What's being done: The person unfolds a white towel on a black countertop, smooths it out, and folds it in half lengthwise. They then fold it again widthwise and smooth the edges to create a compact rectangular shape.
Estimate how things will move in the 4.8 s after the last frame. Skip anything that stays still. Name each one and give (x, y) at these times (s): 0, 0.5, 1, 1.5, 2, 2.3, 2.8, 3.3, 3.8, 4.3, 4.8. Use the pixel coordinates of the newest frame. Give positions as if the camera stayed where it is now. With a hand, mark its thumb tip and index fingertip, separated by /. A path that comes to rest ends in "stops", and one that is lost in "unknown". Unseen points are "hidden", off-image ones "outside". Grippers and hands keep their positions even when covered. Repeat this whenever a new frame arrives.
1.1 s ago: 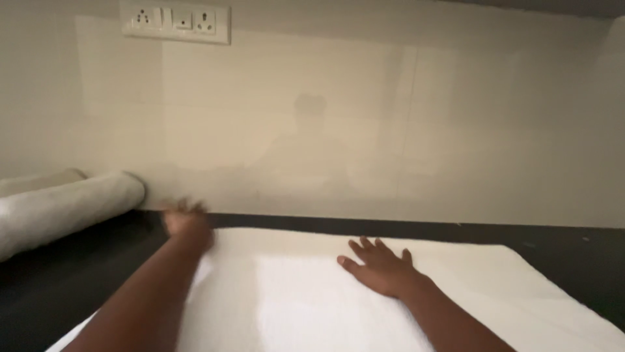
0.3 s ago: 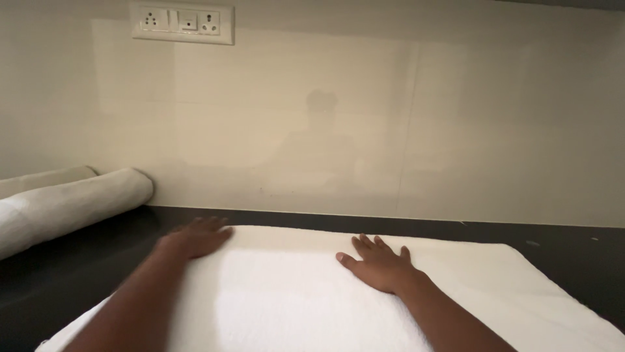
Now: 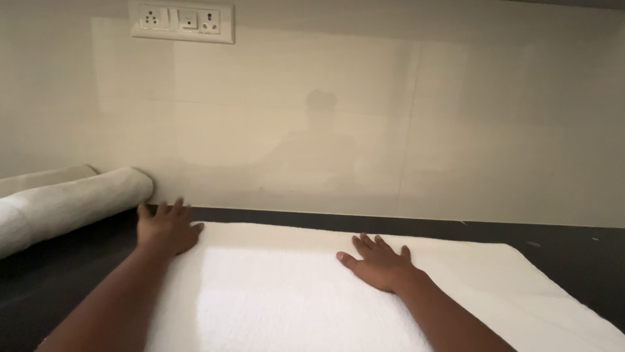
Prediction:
left hand: (198, 229)/(189, 207) (342, 259)/(337, 252) (334, 254)/(334, 243) (331, 249)/(332, 237) (332, 248)/(333, 237) (333, 247)/(333, 236) (336, 248)/(336, 236) (334, 246)/(335, 236) (332, 247)/(331, 236) (329, 258)/(315, 261) (191, 261)/(191, 249)
right hand: (340, 259)/(357, 239) (342, 266)/(355, 240) (345, 263)/(359, 242) (463, 254)/(483, 244) (399, 251)/(415, 236) (380, 292)/(385, 264) (494, 277)/(522, 271) (409, 291)/(418, 264) (435, 283)/(461, 271) (439, 287)/(464, 268) (435, 283)/(458, 266)

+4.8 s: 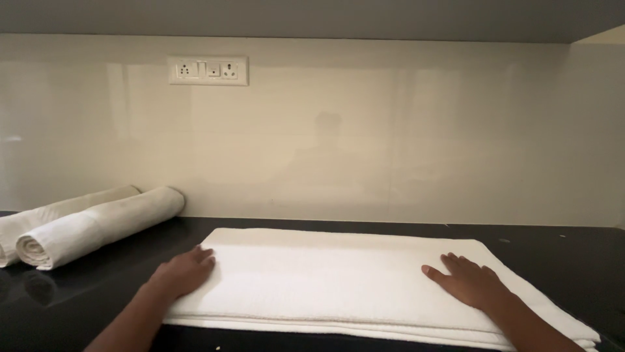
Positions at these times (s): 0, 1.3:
left hand: (213, 259)/(211, 250) (196, 265)/(188, 271)

